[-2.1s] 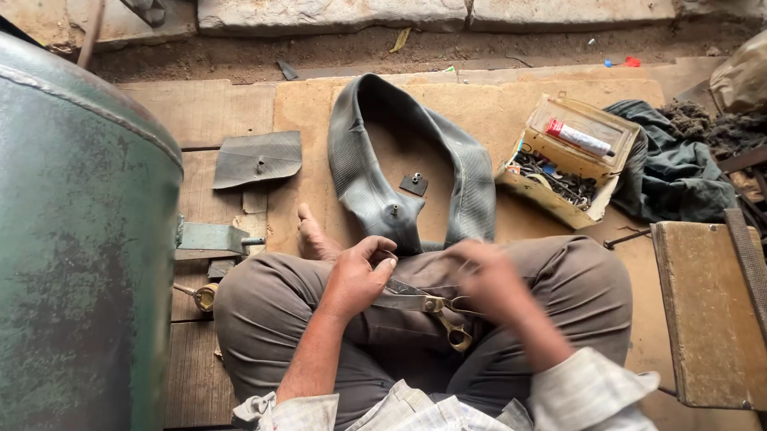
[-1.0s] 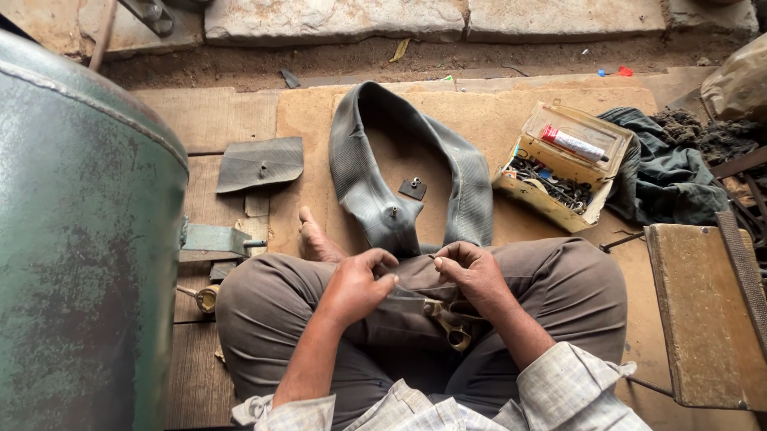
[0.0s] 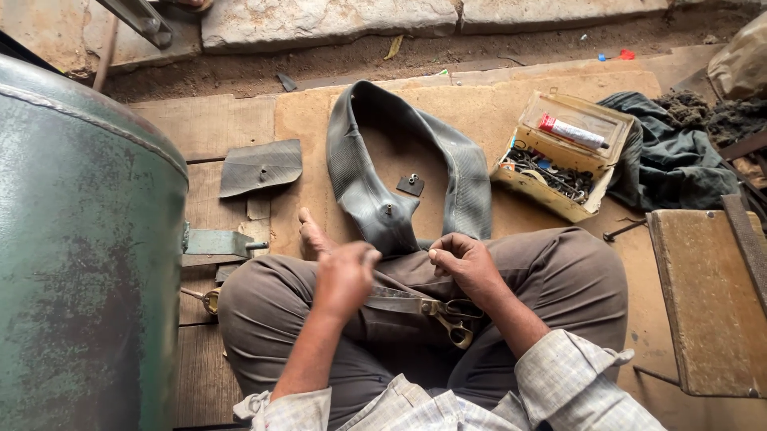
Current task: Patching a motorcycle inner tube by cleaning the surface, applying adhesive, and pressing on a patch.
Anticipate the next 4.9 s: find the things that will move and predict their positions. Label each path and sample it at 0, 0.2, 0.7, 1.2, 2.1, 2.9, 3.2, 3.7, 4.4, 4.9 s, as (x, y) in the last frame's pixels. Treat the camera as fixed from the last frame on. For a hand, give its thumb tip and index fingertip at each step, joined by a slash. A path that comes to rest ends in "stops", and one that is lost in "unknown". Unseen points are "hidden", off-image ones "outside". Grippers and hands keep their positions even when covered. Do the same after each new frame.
left hand: (376, 251)/(371, 254) (331, 244)/(313, 249) (382, 239)/(374, 250) (393, 242)/(382, 261) (401, 252)/(400, 253) (406, 256)/(404, 256) (405, 253)/(401, 256) (404, 252)/(401, 256) (398, 245)/(393, 250) (399, 248)/(395, 252)
right hand: (433, 253)/(432, 252) (432, 255)/(432, 254) (425, 259)/(425, 259) (423, 257)/(424, 258) (419, 261)/(422, 262) (420, 260)/(421, 261) (423, 257)/(422, 258) (417, 258)/(418, 258) (425, 248)/(425, 250) (423, 250)/(425, 252)

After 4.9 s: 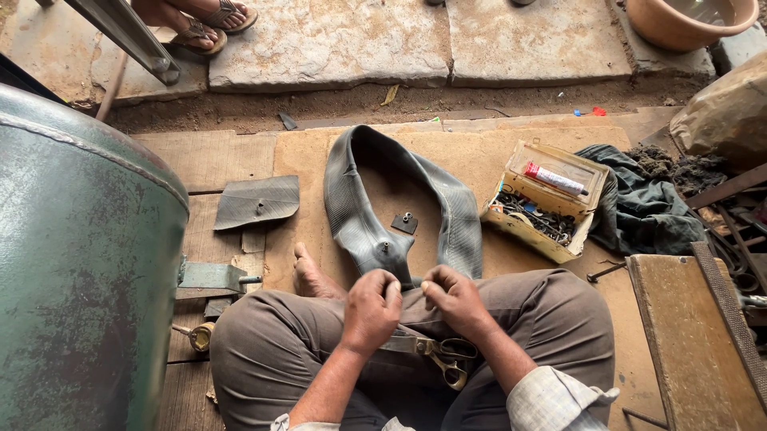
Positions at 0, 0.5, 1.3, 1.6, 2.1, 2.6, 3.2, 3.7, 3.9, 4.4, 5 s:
red and white glue tube: (556, 180) (556, 180) (556, 180) (556, 180) (556, 180) (556, 180) (556, 180) (556, 180) (556, 180) (556, 180) (550, 162)
thin black rubber strip: (411, 284) (409, 287) (408, 287) (408, 284) (412, 287) (411, 285) (569, 300) (579, 314) (582, 315) hidden hidden
left hand: (399, 284)/(394, 288) (396, 282)/(393, 285) (395, 279)/(389, 282) (393, 279)/(388, 283) (397, 280)/(394, 284) (398, 283)/(403, 284) (395, 286)/(396, 280) (396, 287)/(397, 282) (398, 287)/(399, 283) (342, 228)/(342, 222) (342, 238)/(335, 232)
right hand: (421, 285)/(422, 288) (418, 288)/(420, 290) (419, 286)/(418, 287) (419, 288)/(420, 290) (421, 288)/(422, 290) (422, 288)/(423, 289) (579, 306)/(579, 308) (588, 312)/(589, 317) (594, 313)/(593, 318) (588, 193)/(590, 192) (567, 181)/(559, 167)

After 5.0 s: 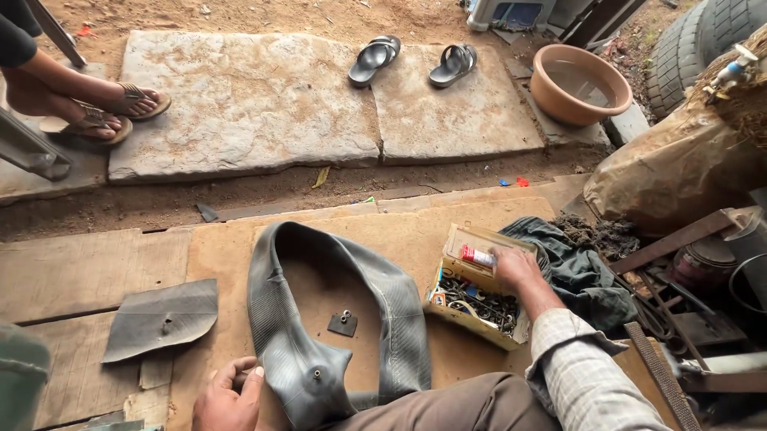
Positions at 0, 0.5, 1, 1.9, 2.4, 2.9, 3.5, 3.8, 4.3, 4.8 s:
red and white glue tube: (482, 257) (490, 230) (373, 411) (349, 404) (351, 409) (347, 410) (348, 412) stops
left hand: (260, 372)/(252, 362) (264, 370)/(256, 359) (311, 413)/(309, 394) (298, 421)/(294, 416) outside/(301, 425) outside/(298, 430) (306, 428)/outside outside/(302, 428) outside/(300, 426) outside
right hand: (501, 270)/(491, 254) (498, 247)/(497, 243) (379, 398)/(370, 382) (391, 378)/(372, 384) (388, 378)/(373, 384) (386, 378)/(372, 385) (387, 380)/(373, 384) stops

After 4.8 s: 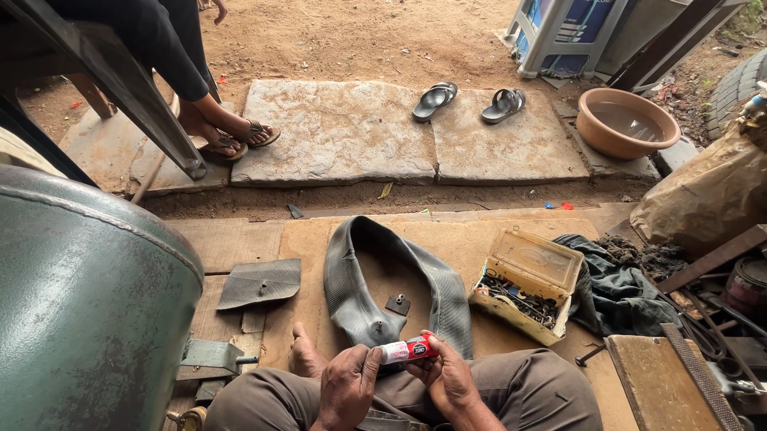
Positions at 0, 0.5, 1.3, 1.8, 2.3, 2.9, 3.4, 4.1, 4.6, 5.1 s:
red and white glue tube: (406, 350) (405, 349) (423, 330) (428, 329) (425, 329) (432, 313) (420, 300) stops
left hand: (378, 349)/(369, 367) (373, 344)/(378, 372) (329, 308)/(333, 324) (361, 322)/(369, 324) (357, 320)/(366, 325) (357, 317)/(367, 323) stops
right hand: (435, 337)/(422, 336) (436, 337)/(423, 336) (449, 326)/(436, 323) (451, 324)/(439, 320) (453, 324)/(443, 322) (463, 303)/(449, 298) (445, 283)/(440, 279) stops

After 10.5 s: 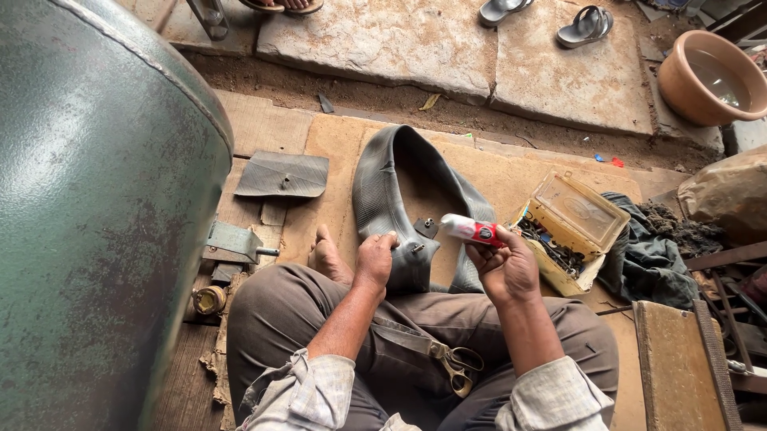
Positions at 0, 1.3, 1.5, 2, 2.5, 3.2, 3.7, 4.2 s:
red and white glue tube: (472, 231) (467, 270) (470, 271) (477, 270) (473, 268) (484, 266) (672, 227) (540, 242)
left hand: (393, 235)/(398, 244) (451, 256)/(445, 284) (453, 259)/(438, 276) (460, 270)/(457, 261) (460, 267)/(438, 271) (459, 260)/(446, 262) (363, 213)/(350, 219) (377, 221)/(358, 217)
right hand: (503, 228)/(491, 228) (491, 266)/(474, 260) (495, 266)/(479, 259) (496, 266)/(484, 256) (496, 267)/(483, 256) (509, 264)/(495, 255) (665, 207)/(661, 202) (539, 250)/(542, 238)

